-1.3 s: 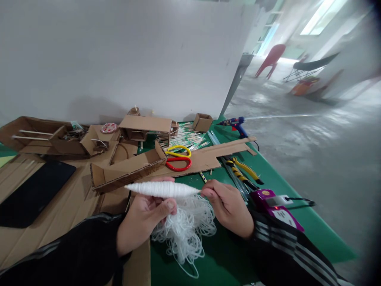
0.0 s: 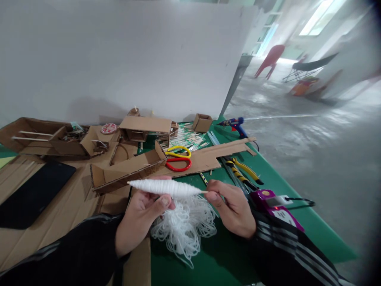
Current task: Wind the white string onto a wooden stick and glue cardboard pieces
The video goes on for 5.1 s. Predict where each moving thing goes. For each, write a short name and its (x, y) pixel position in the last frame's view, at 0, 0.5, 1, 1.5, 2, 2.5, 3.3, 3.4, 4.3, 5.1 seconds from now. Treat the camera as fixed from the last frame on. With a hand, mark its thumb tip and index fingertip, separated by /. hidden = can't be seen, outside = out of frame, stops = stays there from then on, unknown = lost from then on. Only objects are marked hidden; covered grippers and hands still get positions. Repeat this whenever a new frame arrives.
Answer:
wooden stick wound with white string: (167, 188) (168, 190) (178, 203) (171, 191) (141, 173) (158, 196) (159, 198) (160, 200) (154, 203) (161, 205)
loose pile of white string: (183, 226) (183, 226) (188, 231) (178, 235) (177, 223) (182, 224) (186, 221) (186, 221) (183, 224) (183, 231)
left hand: (168, 194)/(169, 179) (166, 196)/(170, 179) (174, 214)/(176, 200) (173, 204)/(175, 190) (151, 180)/(153, 178) (173, 210)/(166, 204) (174, 205)/(166, 205) (175, 208)/(166, 208) (163, 212)/(160, 211) (165, 218)/(164, 214)
right hand: (207, 192)/(208, 201) (209, 189)/(209, 194) (212, 188)/(214, 196) (171, 222)/(169, 202) (178, 214)/(181, 205) (181, 204)/(178, 208) (205, 203)/(208, 206) (212, 207)/(222, 222) (186, 208)/(195, 209) (188, 207)/(193, 208)

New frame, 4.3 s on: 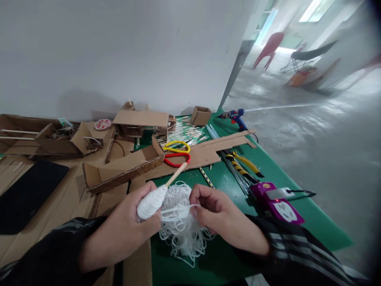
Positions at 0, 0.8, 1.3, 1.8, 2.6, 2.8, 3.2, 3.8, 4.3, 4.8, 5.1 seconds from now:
wooden stick wound with white string: (152, 203) (160, 204) (154, 207) (156, 207) (152, 200) (152, 202) (150, 199) (153, 201) (155, 208) (153, 202) (149, 198)
loose pile of white string: (183, 223) (184, 231) (180, 243) (182, 240) (184, 238) (184, 238) (183, 235) (185, 240) stops
left hand: (162, 212)/(159, 211) (165, 218)/(164, 214) (161, 222)/(161, 217) (157, 216)/(158, 220) (160, 216)/(162, 216) (160, 218)/(162, 215) (157, 217)/(161, 213) (164, 215)/(165, 213) (167, 229)/(166, 225) (165, 223)/(163, 217) (165, 216)/(160, 210)
right hand: (186, 208)/(196, 208) (189, 205)/(194, 206) (173, 230)/(160, 208) (182, 211)/(180, 220) (179, 233)/(173, 219) (180, 226)/(170, 222) (178, 206)/(178, 215) (171, 234)/(171, 222) (177, 214)/(173, 219) (176, 216)/(178, 225) (172, 234)/(170, 235)

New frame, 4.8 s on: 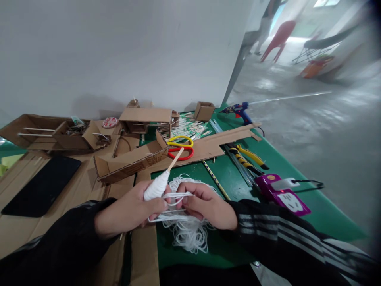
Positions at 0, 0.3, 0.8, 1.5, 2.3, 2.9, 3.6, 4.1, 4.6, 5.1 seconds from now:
wooden stick wound with white string: (157, 187) (154, 184) (156, 186) (142, 209) (154, 203) (155, 207) (157, 201) (156, 203) (152, 202) (156, 204)
left hand: (169, 205)/(167, 200) (168, 199)/(164, 195) (172, 196)/(171, 186) (154, 224)/(156, 208) (166, 210)/(165, 220) (170, 207)/(168, 212) (164, 217)/(167, 206) (167, 220)/(161, 225) (160, 217)/(167, 211) (162, 219)/(161, 218)
right hand: (179, 199)/(181, 207) (175, 215)/(173, 217) (173, 226)/(171, 213) (178, 200)/(182, 224) (177, 233)/(174, 223) (175, 220)/(174, 225) (175, 223)/(178, 222) (176, 221)/(180, 221) (176, 219)/(180, 218) (174, 229)/(178, 222)

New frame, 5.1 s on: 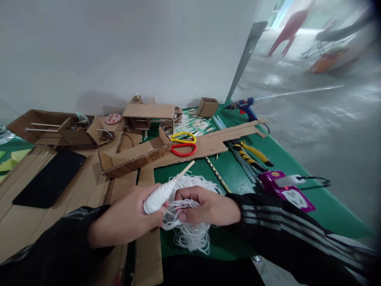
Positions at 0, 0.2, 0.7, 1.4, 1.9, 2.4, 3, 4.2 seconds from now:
wooden stick wound with white string: (160, 197) (163, 205) (160, 200) (164, 203) (165, 210) (159, 206) (152, 199) (148, 195)
loose pile of white string: (190, 218) (190, 216) (190, 219) (190, 218) (191, 218) (190, 218) (188, 216) (183, 209)
left hand: (165, 211)/(164, 211) (169, 214)/(166, 217) (171, 207)/(167, 210) (180, 221)/(176, 218) (178, 236)/(173, 241) (173, 230)/(174, 229) (169, 212)/(176, 208) (164, 205)/(171, 198)
right hand: (177, 220)/(181, 214) (179, 227)/(180, 218) (177, 214)/(179, 214) (176, 212)/(176, 212) (176, 209)/(177, 209) (175, 204)/(174, 205) (175, 202)/(176, 206) (191, 204)/(185, 204)

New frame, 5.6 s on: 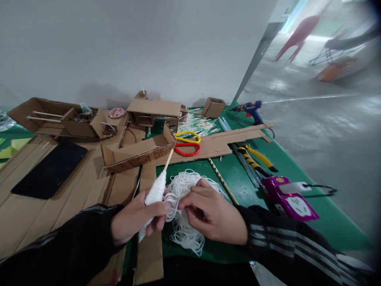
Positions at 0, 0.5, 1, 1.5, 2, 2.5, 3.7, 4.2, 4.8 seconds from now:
wooden stick wound with white string: (155, 195) (154, 195) (153, 191) (153, 194) (154, 192) (161, 199) (157, 182) (165, 199) (185, 191)
loose pile of white string: (186, 211) (185, 213) (184, 212) (185, 212) (184, 212) (186, 214) (189, 206) (194, 203) (190, 222)
left hand: (174, 203)/(169, 201) (174, 201)/(170, 200) (170, 190)/(167, 202) (173, 198)/(168, 206) (167, 186)/(171, 204) (173, 195)/(183, 195) (163, 170)/(169, 186) (181, 198)/(186, 188) (170, 199)/(169, 206)
right hand: (189, 209)/(180, 212) (192, 214)/(178, 219) (190, 213)/(166, 199) (193, 200)/(182, 204) (179, 206)/(176, 215) (171, 206)/(168, 218) (180, 252)/(168, 224) (174, 236)/(177, 227) (193, 217)/(200, 218)

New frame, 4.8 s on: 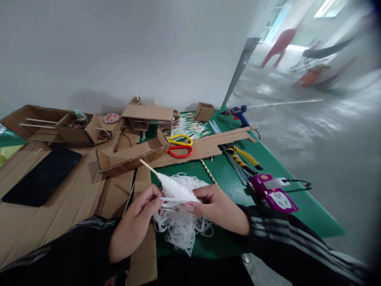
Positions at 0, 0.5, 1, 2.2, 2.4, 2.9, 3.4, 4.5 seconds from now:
wooden stick wound with white string: (177, 190) (182, 195) (181, 194) (234, 172) (228, 154) (174, 167) (162, 161) (165, 161)
loose pile of white string: (181, 218) (186, 215) (188, 219) (184, 210) (186, 206) (174, 221) stops
left hand: (162, 198)/(162, 205) (179, 220)/(172, 203) (183, 212)/(179, 213) (167, 223)/(169, 230) (192, 221)/(199, 205) (189, 196)/(192, 163) (174, 175)/(173, 169) (168, 160)/(177, 165)
right hand: (184, 213)/(191, 215) (192, 213)/(205, 218) (189, 211)/(206, 218) (258, 180)/(232, 192) (254, 166)/(225, 180) (198, 175)/(188, 187) (197, 193)/(197, 205) (199, 168)/(192, 159)

